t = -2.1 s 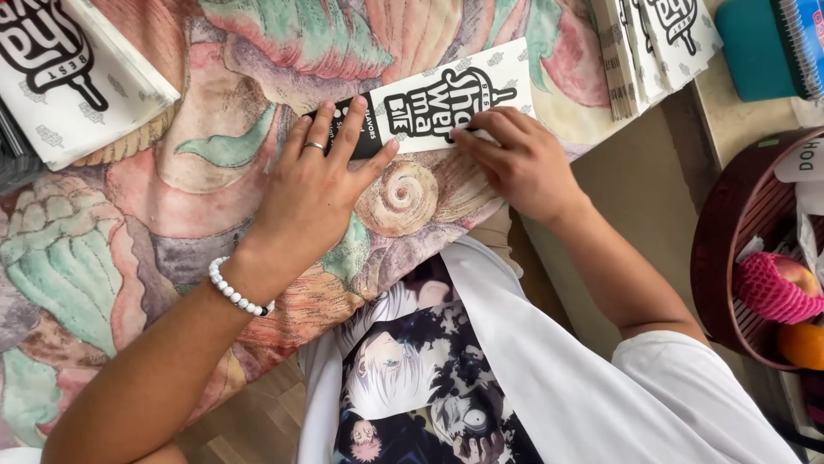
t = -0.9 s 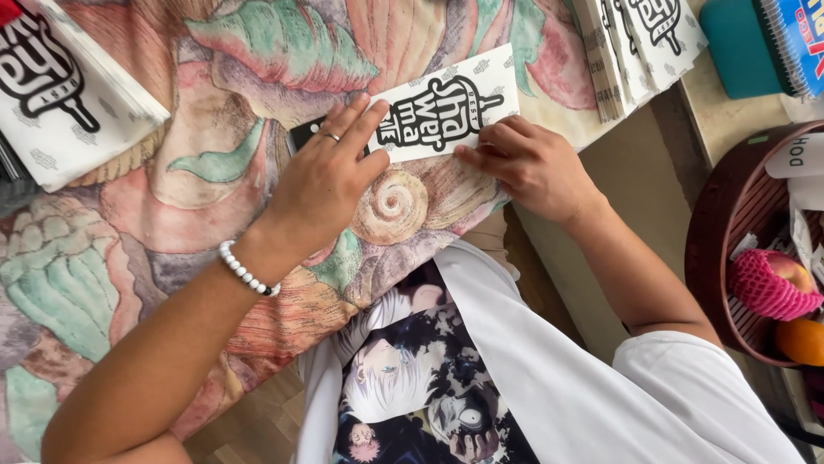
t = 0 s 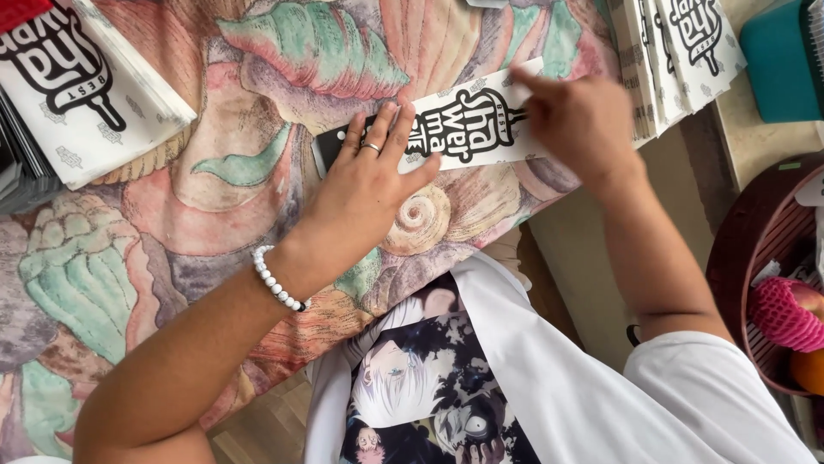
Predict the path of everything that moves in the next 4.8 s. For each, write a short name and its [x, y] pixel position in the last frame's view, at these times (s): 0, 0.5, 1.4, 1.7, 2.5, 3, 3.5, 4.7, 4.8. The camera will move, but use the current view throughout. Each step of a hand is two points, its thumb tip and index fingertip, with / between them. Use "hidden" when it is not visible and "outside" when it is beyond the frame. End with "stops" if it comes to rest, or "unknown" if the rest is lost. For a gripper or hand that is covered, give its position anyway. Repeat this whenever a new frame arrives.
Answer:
printed shawarma paper wrapper: [435, 129] [437, 125] [432, 137] [412, 148] [382, 164] [403, 169] [464, 121] outside outside
left hand: [362, 182]/[438, 155] [384, 185]/[444, 146] [354, 187]/[375, 151] [353, 158]/[370, 125] [336, 174]/[336, 174] [419, 175]/[419, 175] [472, 126]/[461, 127] outside outside
right hand: [545, 84]/[511, 77] [510, 171]/[488, 164] [429, 129]/[399, 113] [484, 105]/[453, 91] [527, 128]/[540, 128] [458, 199]/[465, 178] [511, 169]/[550, 73] outside outside

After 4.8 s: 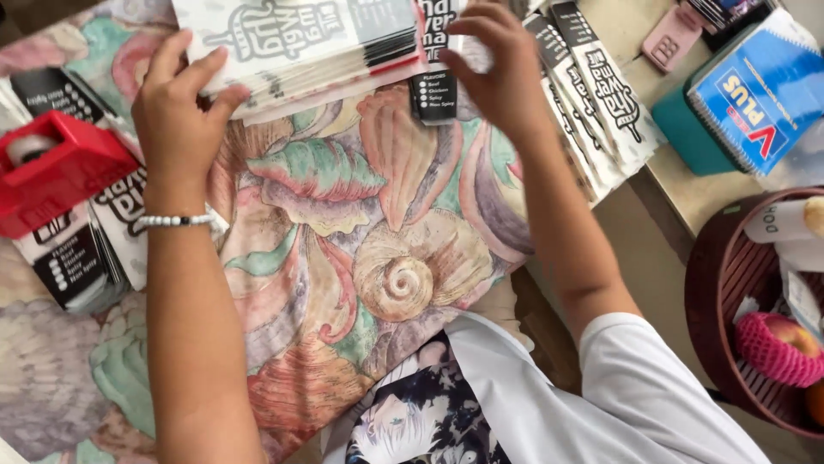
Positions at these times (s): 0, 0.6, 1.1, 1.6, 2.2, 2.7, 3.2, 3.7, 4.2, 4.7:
printed shawarma paper wrapper: [299, 28] [286, 40] [263, 32] [272, 28] [277, 33] [272, 28] [280, 13] [271, 18] hidden hidden
small white bottle: hidden hidden hidden hidden hidden hidden hidden hidden [267, 51] outside
left hand: [244, 87]/[218, 49] [237, 65]/[220, 70] [220, 43]/[201, 47] [218, 49]/[212, 53] [213, 52]/[199, 49] [208, 41]/[185, 36] [195, 22]/[184, 20] [224, 30]/[196, 22] unknown
right hand: [441, 52]/[443, 29] [283, 50]/[284, 56] [262, 47]/[262, 32] [269, 20]/[257, 32] [249, 32]/[282, 37] [259, 13]/[282, 31] [239, 45]/[243, 45] outside [247, 82]/[278, 53] [339, 31]/[330, 22]

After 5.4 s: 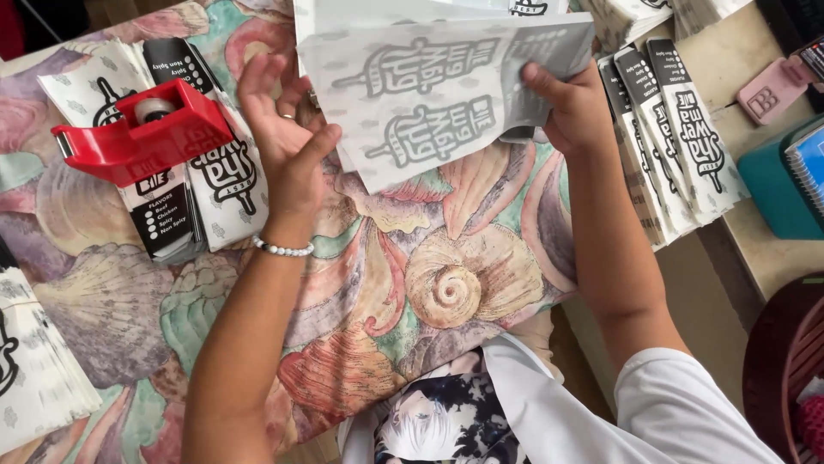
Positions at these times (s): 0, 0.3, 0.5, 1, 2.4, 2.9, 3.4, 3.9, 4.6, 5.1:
printed shawarma paper wrapper: [444, 97] [419, 106] [393, 105] [401, 107] [409, 111] [402, 100] [401, 96] [428, 165] [445, 251] [446, 255]
left hand: [335, 129]/[271, 63] [334, 127]/[336, 111] [331, 137]/[320, 113] [343, 136]/[334, 118] [337, 136]/[335, 119] [347, 136]/[344, 120] [345, 137]/[348, 122] [369, 202]/[359, 179] [378, 187]/[378, 184] [374, 191]/[379, 187]
right hand: [523, 73]/[523, 47] [500, 93]/[497, 72] [477, 104]/[471, 86] [482, 101]/[484, 61] [479, 98]/[485, 59] unknown

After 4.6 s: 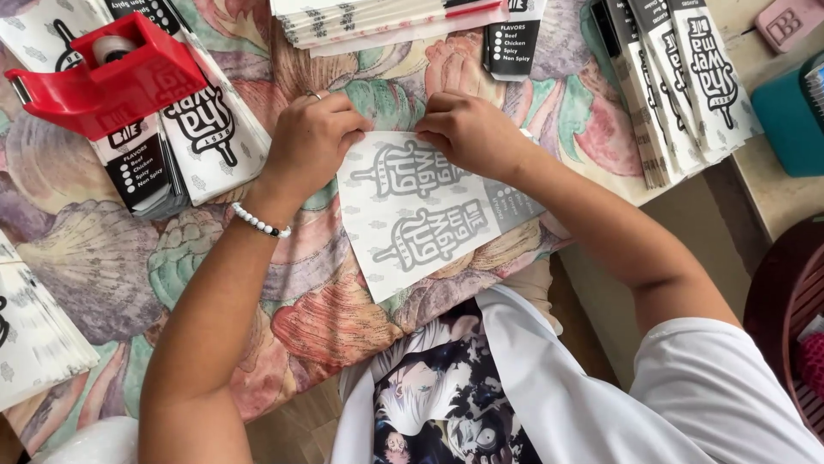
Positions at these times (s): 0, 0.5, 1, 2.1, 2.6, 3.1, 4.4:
left hand: [364, 133]/[364, 130] [359, 137]/[365, 132] [358, 141]/[362, 145] [355, 139]/[365, 129] [375, 170]/[393, 136] [374, 171]/[394, 130] [391, 165]/[421, 142]
right hand: [421, 136]/[423, 136] [422, 145]/[395, 130] [431, 140]/[392, 137] [425, 143]/[383, 135] [492, 126]/[462, 133] [517, 136]/[464, 136] [529, 149]/[532, 153]

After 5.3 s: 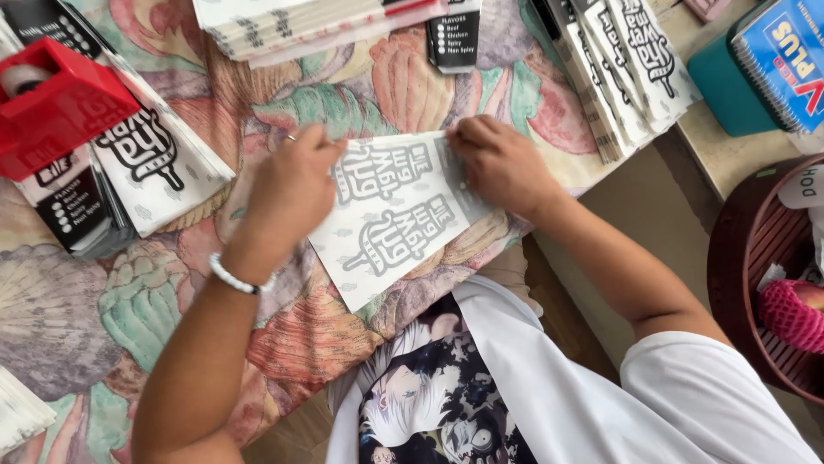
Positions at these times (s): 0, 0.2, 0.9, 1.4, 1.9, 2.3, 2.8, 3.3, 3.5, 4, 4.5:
printed shawarma paper wrapper: [397, 206] [394, 207] [396, 209] [396, 207] [396, 209] [394, 209] [393, 206] [391, 207] [399, 205] [427, 168] [356, 31]
left hand: [321, 174]/[345, 153] [309, 172]/[338, 148] [317, 168]/[350, 150] [323, 175]/[353, 152] [322, 168]/[353, 148] [310, 173]/[342, 149] [310, 171]/[339, 149] [373, 176]/[351, 141] [389, 173]/[382, 108] [394, 150]/[389, 125] [323, 97]/[332, 83]
right hand: [459, 153]/[457, 149] [476, 151]/[470, 137] [456, 147]/[455, 144] [391, 161]/[386, 154] [411, 160]/[407, 159] [432, 152]/[435, 154] [372, 170]/[364, 157] [468, 154]/[460, 141] [468, 153]/[459, 138] [509, 139]/[568, 77] [421, 58]/outside

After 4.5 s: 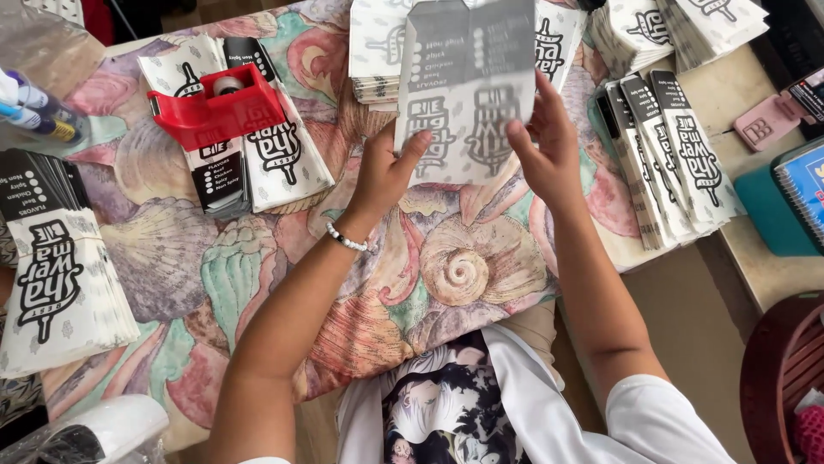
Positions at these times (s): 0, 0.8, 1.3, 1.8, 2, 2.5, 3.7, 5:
printed shawarma paper wrapper: [466, 97] [485, 186] [469, 173] [485, 194] [481, 194] [477, 199] stops
left hand: [430, 136]/[435, 129] [409, 188]/[398, 154] [382, 179]/[390, 172] [407, 235]/[412, 229] [407, 238]/[411, 234] [405, 236]/[407, 233] [398, 238]/[417, 235] [403, 237]/[420, 234]
right hand: [510, 123]/[519, 84] [475, 143]/[482, 152] [447, 230]/[450, 216] [446, 263]/[443, 243] [449, 254]/[445, 241] [441, 230]/[439, 230] [501, 227]/[489, 226] [528, 220]/[526, 221]

